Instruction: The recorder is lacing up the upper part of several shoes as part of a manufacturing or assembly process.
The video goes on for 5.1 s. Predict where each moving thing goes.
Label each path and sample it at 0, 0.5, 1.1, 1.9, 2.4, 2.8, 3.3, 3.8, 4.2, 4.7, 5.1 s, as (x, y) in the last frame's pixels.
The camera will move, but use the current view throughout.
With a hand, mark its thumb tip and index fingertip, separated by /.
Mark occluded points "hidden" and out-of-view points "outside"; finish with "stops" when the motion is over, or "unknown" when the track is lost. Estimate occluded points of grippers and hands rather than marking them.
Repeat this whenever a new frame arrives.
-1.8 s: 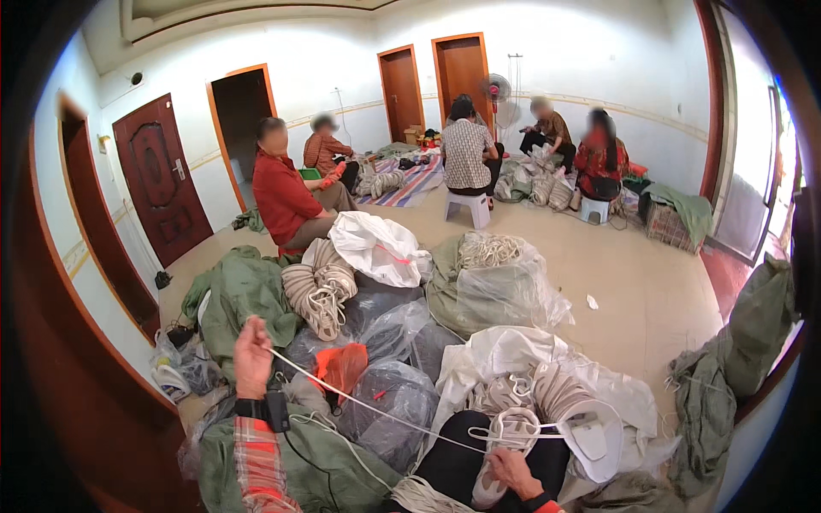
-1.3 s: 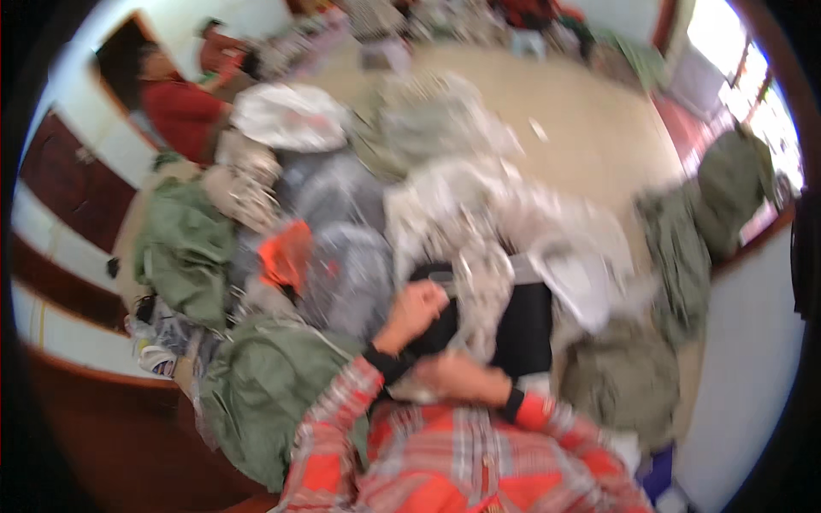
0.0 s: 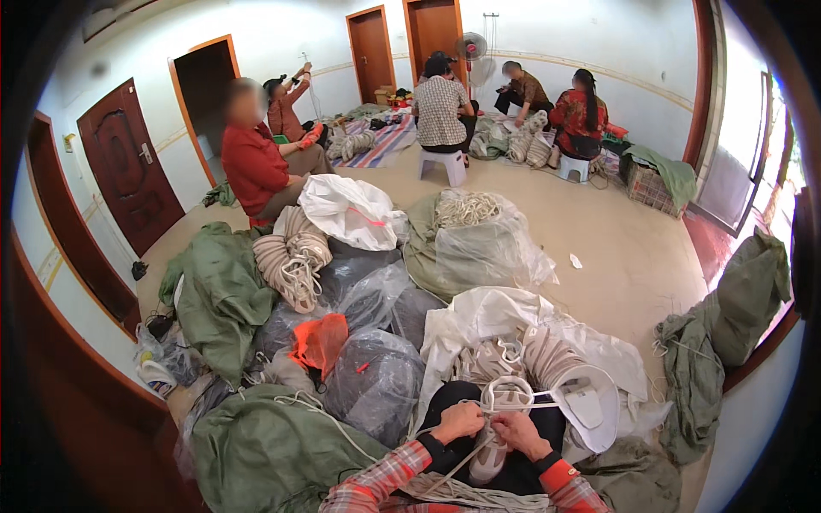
cream shoelace: (489, 430) (489, 417) (520, 421) (524, 432) (491, 421) (494, 421) (500, 422) (503, 407) (501, 417) (517, 416) (499, 425)
left hand: (479, 421)/(476, 425) (394, 390)/(407, 383) (467, 428)/(474, 424) (375, 310)/(443, 260) (462, 417)/(463, 413) (487, 416)/(481, 415) (492, 422)/(493, 416) (497, 410)/(497, 398) (497, 432)/(494, 415) (482, 450)/(478, 451) (462, 441)/(469, 427)
right hand: (493, 424)/(490, 423) (559, 399)/(562, 403) (709, 391)/(707, 378) (685, 360)/(681, 342) (543, 429)/(540, 425) (531, 446)/(528, 443) (523, 450)/(520, 446) (510, 415)/(513, 406) (505, 436)/(505, 427) (562, 435)/(562, 427) (577, 455)/(585, 461)

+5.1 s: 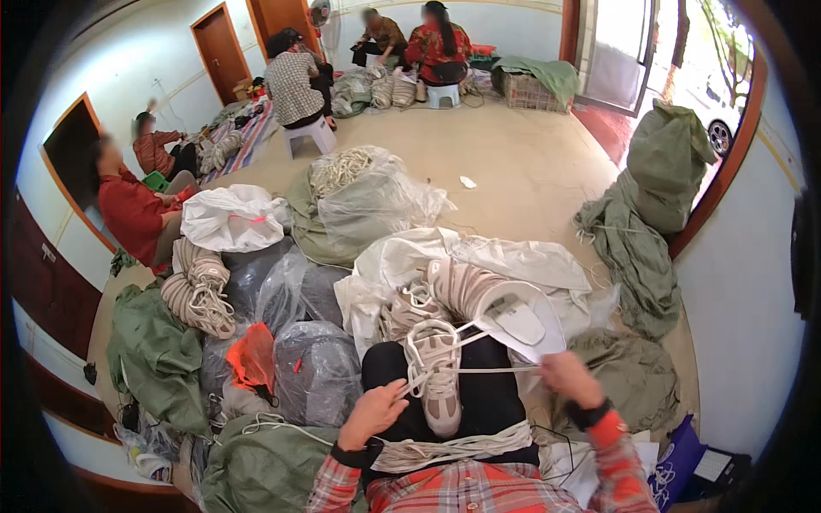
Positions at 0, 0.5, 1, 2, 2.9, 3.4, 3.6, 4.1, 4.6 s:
cream shoelace: (439, 371) (459, 369) (458, 369) (445, 363) (447, 363) (446, 363) (447, 361) (443, 364) (424, 359)
left hand: (408, 400)/(408, 384) (413, 361)/(410, 362) (416, 366)/(415, 359) (387, 346)/(388, 348) (439, 364)/(447, 355) (444, 352)/(444, 355) (446, 354)/(445, 358) (427, 364)/(424, 361) (182, 346)/(177, 339)
right hand: (535, 371)/(547, 374) (665, 351)/(661, 344) (657, 360)/(658, 353) (470, 362)/(470, 360) (460, 356)/(459, 352) (461, 354)/(464, 346) (462, 355)/(466, 346) (456, 370)/(462, 367) (458, 357)/(457, 351)

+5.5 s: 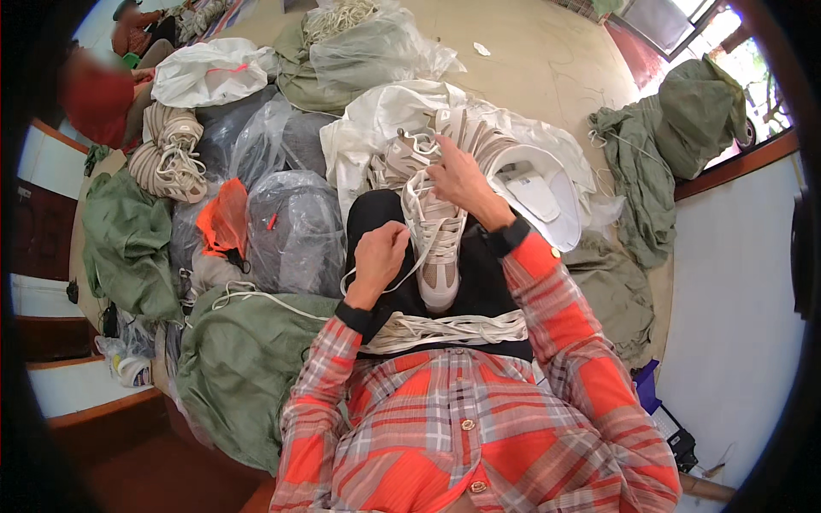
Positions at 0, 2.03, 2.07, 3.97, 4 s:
cream shoelace: (434, 231) (421, 237) (420, 228) (465, 256) (459, 255)
left hand: (410, 233)/(405, 235) (317, 255)/(322, 254) (311, 255)/(316, 251) (465, 229)/(471, 220) (457, 222)/(462, 213)
right hand: (434, 165)/(435, 144) (465, 210)/(464, 206) (474, 203)/(473, 199) (551, 228)/(549, 225) (534, 230)/(533, 227)

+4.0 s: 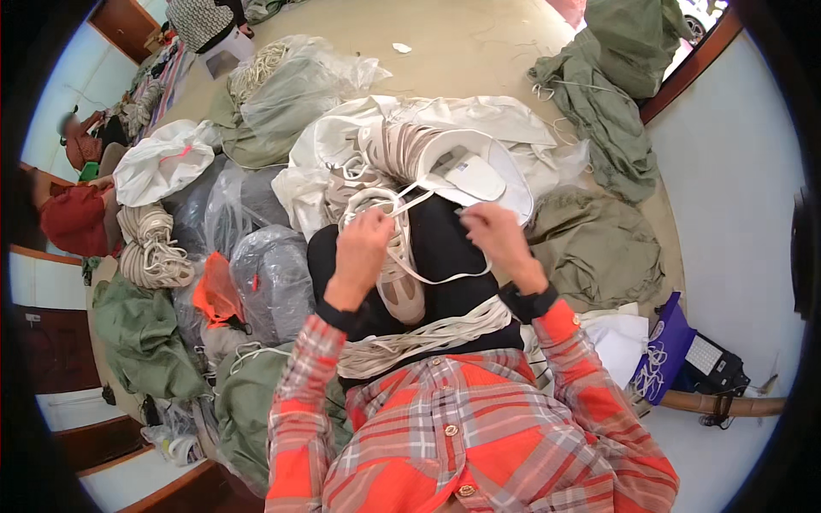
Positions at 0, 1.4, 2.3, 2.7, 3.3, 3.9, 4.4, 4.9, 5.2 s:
beige and white shoe upper: (395, 262) (385, 258) (384, 260) (384, 260) (384, 260) (384, 260) (385, 258) (398, 220) (455, 179)
cream shoelace: (409, 265) (370, 241) (379, 243) (383, 246) (386, 242) (379, 247) (379, 247) hidden hidden
nested stack of laced shoe uppers: (444, 163) (444, 163) (444, 163) (444, 163) (444, 163) (444, 163) (442, 169) (430, 162) (426, 162)
left hand: (391, 237)/(393, 227) (346, 207)/(344, 207) (298, 274)/(304, 277) (376, 229)/(375, 225) (360, 216)/(369, 210) (342, 237)/(341, 228) (355, 213)/(344, 203) (376, 184)/(386, 169) (421, 144)/(422, 142)
right hand: (473, 215)/(472, 212) (391, 244)/(396, 233) (421, 253)/(428, 247) (387, 268)/(384, 259) (368, 204)/(378, 208) (426, 258)/(419, 229) (489, 201)/(486, 198) (483, 184)/(476, 178) (477, 186)/(466, 167)

